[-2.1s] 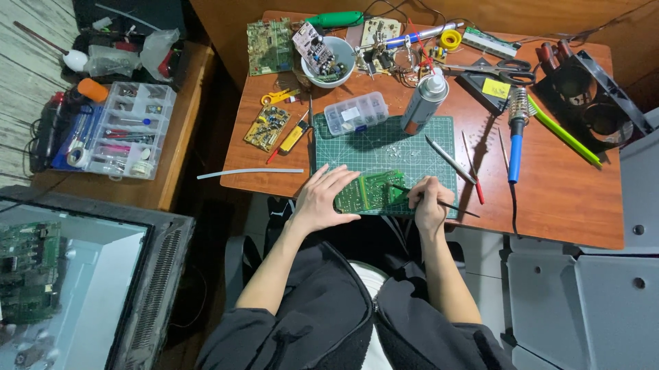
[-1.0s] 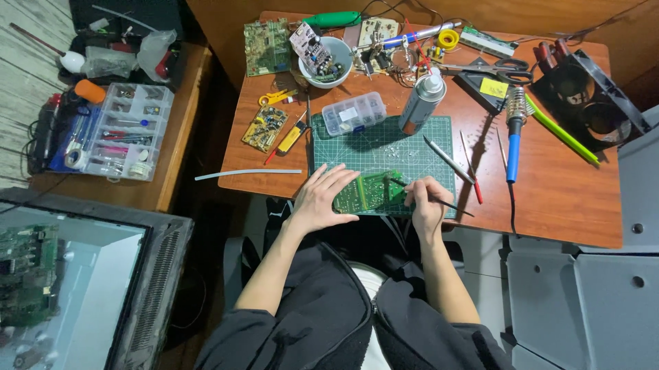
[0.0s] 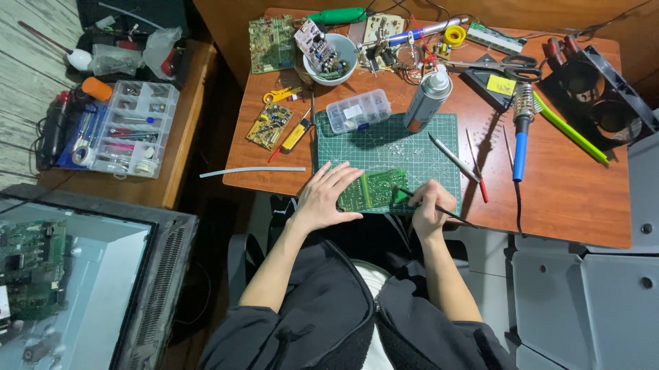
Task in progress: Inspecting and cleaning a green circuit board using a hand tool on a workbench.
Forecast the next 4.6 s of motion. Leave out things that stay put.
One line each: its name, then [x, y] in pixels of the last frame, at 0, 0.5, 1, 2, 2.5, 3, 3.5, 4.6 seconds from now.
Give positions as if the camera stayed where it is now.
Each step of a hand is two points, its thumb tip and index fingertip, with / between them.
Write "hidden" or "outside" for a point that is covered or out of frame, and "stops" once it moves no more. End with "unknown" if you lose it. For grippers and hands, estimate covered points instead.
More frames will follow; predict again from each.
right hand: [434, 180]/[411, 204] [442, 183]/[416, 203] [449, 185]/[416, 201] [434, 184]/[414, 203] [431, 185]/[405, 198] [432, 183]/[408, 203] [435, 184]/[408, 207] [449, 184]/[418, 207]

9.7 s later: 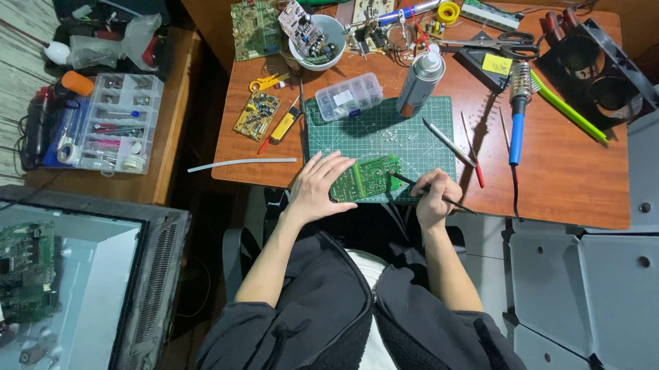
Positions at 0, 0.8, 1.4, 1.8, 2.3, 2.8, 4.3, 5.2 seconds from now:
right hand: [446, 170]/[415, 190] [441, 169]/[413, 190] [442, 171]/[414, 190] [438, 169]/[414, 191] [436, 169]/[413, 192] [431, 168]/[412, 193] [453, 180]/[411, 189] [450, 173]/[412, 188]

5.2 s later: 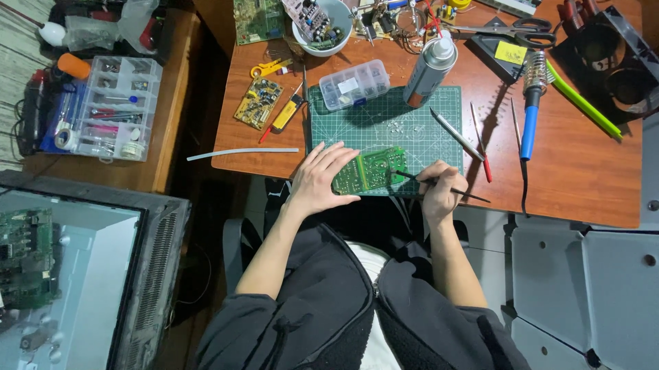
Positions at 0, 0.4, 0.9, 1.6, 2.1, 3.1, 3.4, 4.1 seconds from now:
right hand: [457, 167]/[417, 182] [455, 160]/[417, 180] [455, 172]/[412, 185] [454, 169]/[413, 183] [447, 165]/[413, 178] [451, 171]/[413, 186] [445, 169]/[412, 185] [436, 166]/[411, 185]

